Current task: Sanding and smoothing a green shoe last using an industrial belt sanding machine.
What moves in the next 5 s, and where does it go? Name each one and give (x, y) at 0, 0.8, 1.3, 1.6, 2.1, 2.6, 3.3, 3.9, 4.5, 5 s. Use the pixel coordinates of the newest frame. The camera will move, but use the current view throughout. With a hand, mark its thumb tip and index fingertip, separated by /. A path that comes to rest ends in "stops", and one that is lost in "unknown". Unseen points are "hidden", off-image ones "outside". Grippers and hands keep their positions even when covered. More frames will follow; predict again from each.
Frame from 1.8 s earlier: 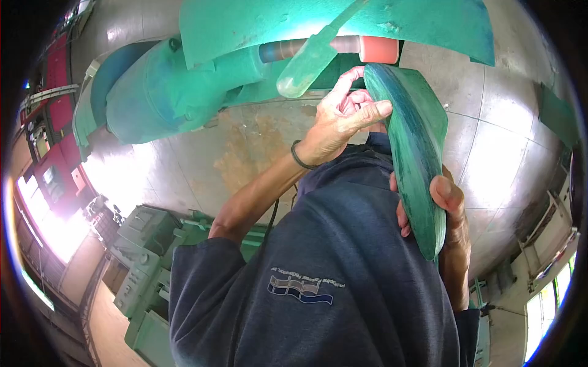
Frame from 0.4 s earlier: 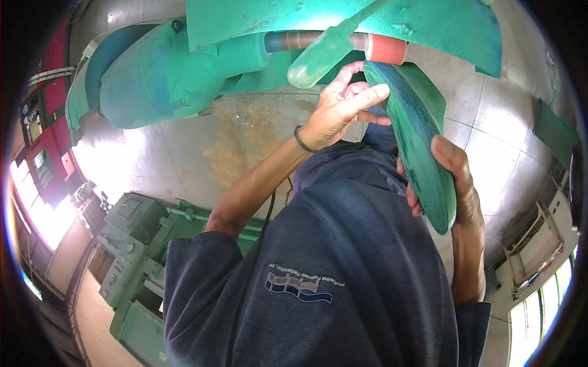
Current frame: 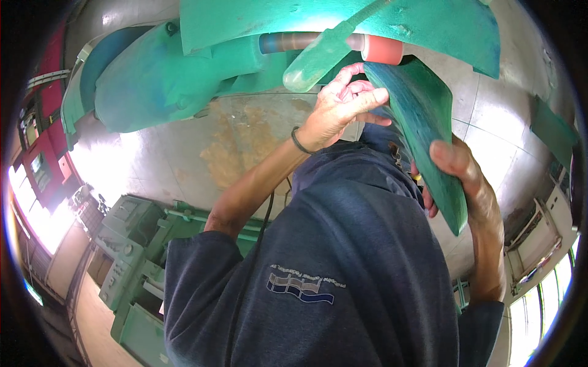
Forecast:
green shoe last: (421, 130) (418, 124) (394, 95) (388, 90) (388, 92) (381, 88) (400, 94) (390, 93) (412, 91) (421, 89)
left hand: (378, 92)/(376, 71) (366, 87)/(368, 67) (337, 75)/(328, 49) (333, 77)/(339, 57) (330, 78)/(332, 56) (325, 76)/(327, 57) (336, 78)/(336, 54) (340, 71)/(341, 68) (363, 71)/(360, 54) (381, 86)/(374, 49)
right hand: (448, 135)/(423, 158) (444, 135)/(419, 156) (416, 128)/(425, 106) (407, 115)/(416, 101) (414, 118)/(422, 99) (406, 112)/(415, 102) (427, 120)/(437, 119) (413, 110)/(421, 116) (442, 116)/(449, 117) (459, 123)/(464, 122)

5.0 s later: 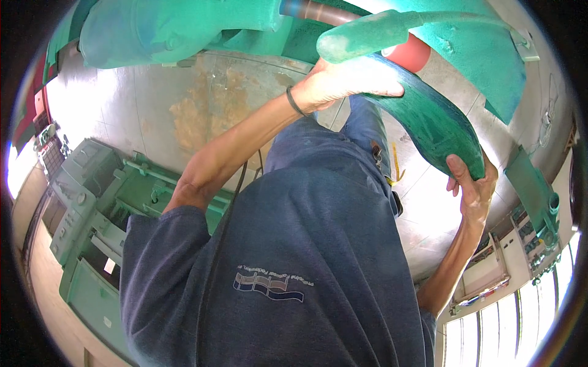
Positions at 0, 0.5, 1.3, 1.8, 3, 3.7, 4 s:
green shoe last: (423, 108) (423, 110) (415, 107) (411, 103) (412, 102) (416, 112) (415, 112)
left hand: (386, 92)/(388, 53) (387, 95)/(386, 54) (383, 99)/(382, 55) (352, 84)/(345, 48) (393, 97)/(379, 48) (400, 106)/(389, 55) (400, 104)/(393, 59)
right hand: (450, 152)/(452, 152) (446, 152)/(450, 149) (437, 149)/(443, 142) (431, 139)/(438, 132) (437, 144)/(442, 140) (435, 158)/(437, 152) (431, 159)/(432, 152)

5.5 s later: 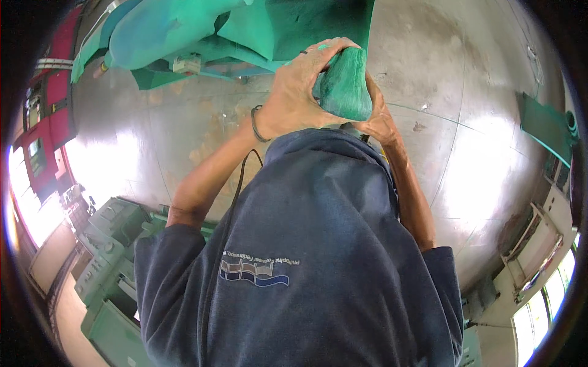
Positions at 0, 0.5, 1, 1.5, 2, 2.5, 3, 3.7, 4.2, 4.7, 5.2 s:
green shoe last: (345, 84) (355, 94) (351, 97) (347, 95) (343, 87) (346, 58) (349, 57) (341, 62) (336, 62) (332, 65) (330, 63)
left hand: (354, 114)/(355, 45) (336, 149)/(322, 92) (335, 138)/(330, 106) (341, 131)/(328, 87) (351, 67)/(341, 51) (358, 52)/(342, 30) (357, 48)/(344, 31) (354, 49)/(338, 34) (353, 48)/(336, 33) stops
right hand: (336, 110)/(347, 63) (337, 126)/(345, 81) (337, 128)/(350, 77) (337, 125)/(346, 76) (338, 85)/(348, 55) (332, 75)/(348, 31) (336, 65)/(345, 41) (326, 67)/(337, 50) (321, 67)/(332, 51) (315, 63)/(324, 54) (311, 65)/(321, 52)

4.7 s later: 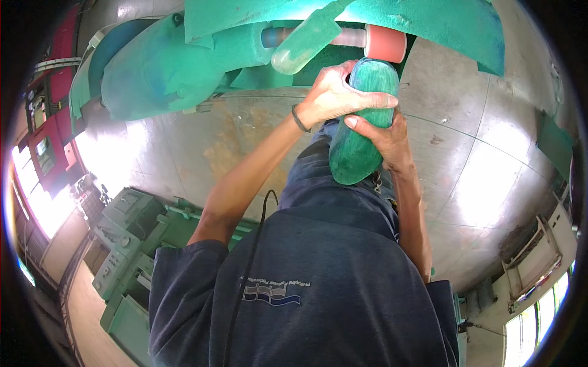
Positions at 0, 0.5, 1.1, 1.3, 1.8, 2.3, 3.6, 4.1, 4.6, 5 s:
green shoe last: (367, 119) (366, 120) (350, 119) (345, 117) (340, 117) (331, 114) (366, 123) (380, 123) (385, 121) (409, 125)
left hand: (389, 104)/(372, 76) (390, 108)/(373, 78) (381, 104)/(349, 68) (379, 102)/(346, 68) (375, 104)/(335, 59) (371, 105)/(325, 52) (390, 122)/(373, 78) (401, 112)/(383, 81) (397, 103)/(386, 81) (414, 107)/(394, 78)
right hand: (351, 120)/(359, 99) (347, 124)/(357, 100) (337, 117)/(345, 97) (334, 114)/(341, 93) (334, 117)/(336, 94) (327, 114)/(328, 92) (346, 137)/(361, 108) (363, 134)/(377, 101) (371, 130)/(381, 99) (407, 149)/(420, 132)

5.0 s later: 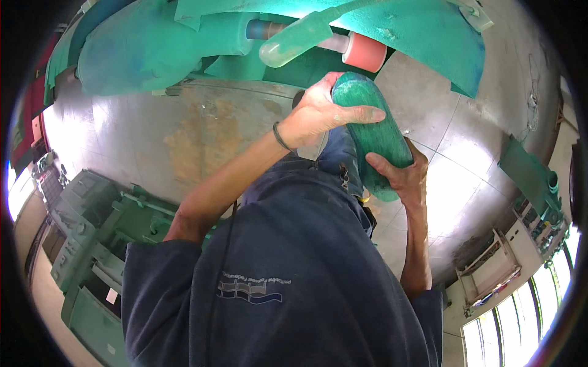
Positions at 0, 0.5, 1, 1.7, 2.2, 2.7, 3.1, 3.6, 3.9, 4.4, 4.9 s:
green shoe last: (374, 133) (373, 124) (376, 119) (385, 112) (390, 109) (390, 106) (391, 104) (388, 103) (383, 104) (374, 99) (387, 105)
left hand: (382, 117)/(366, 88) (374, 108)/(361, 83) (376, 104)/(361, 83) (380, 103)/(364, 78) (383, 102)/(368, 77) (381, 98)/(369, 77) (379, 91)/(373, 74) (372, 90)/(369, 73) (354, 86)/(360, 76) (343, 76)/(354, 69) (357, 80)/(365, 72)
right hand: (369, 155)/(383, 141) (370, 141)/(381, 131) (374, 138)/(385, 124) (386, 133)/(397, 116) (393, 130)/(404, 109) (395, 126)/(407, 104) (395, 123)/(410, 105) (393, 122)/(408, 98) (403, 137)/(417, 115) (390, 125)/(411, 114) (401, 134)/(418, 121)

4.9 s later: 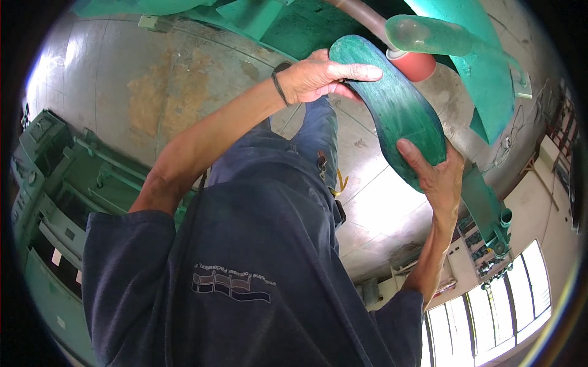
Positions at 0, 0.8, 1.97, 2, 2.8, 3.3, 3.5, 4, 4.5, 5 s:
green shoe last: (393, 108) (391, 95) (397, 109) (396, 109) (371, 113) (350, 129) (331, 150) (335, 132) (338, 155) (349, 147)
left hand: (374, 75)/(379, 69) (367, 76)/(373, 57) (391, 104)/(388, 67) (391, 105)/(388, 68) (375, 111)/(379, 77) (354, 168)/(380, 91) (321, 191)/(371, 129) outside (316, 217)/(343, 198) (338, 171)/(359, 111)
right hand: (402, 141)/(416, 132) (398, 135)/(420, 126) (398, 150)/(419, 141) (397, 150)/(418, 142) (360, 153)/(374, 144) (324, 165)/(347, 136) (300, 160)/(350, 112) (313, 149)/(353, 117) (312, 180)/(356, 125) (372, 201)/(390, 159)

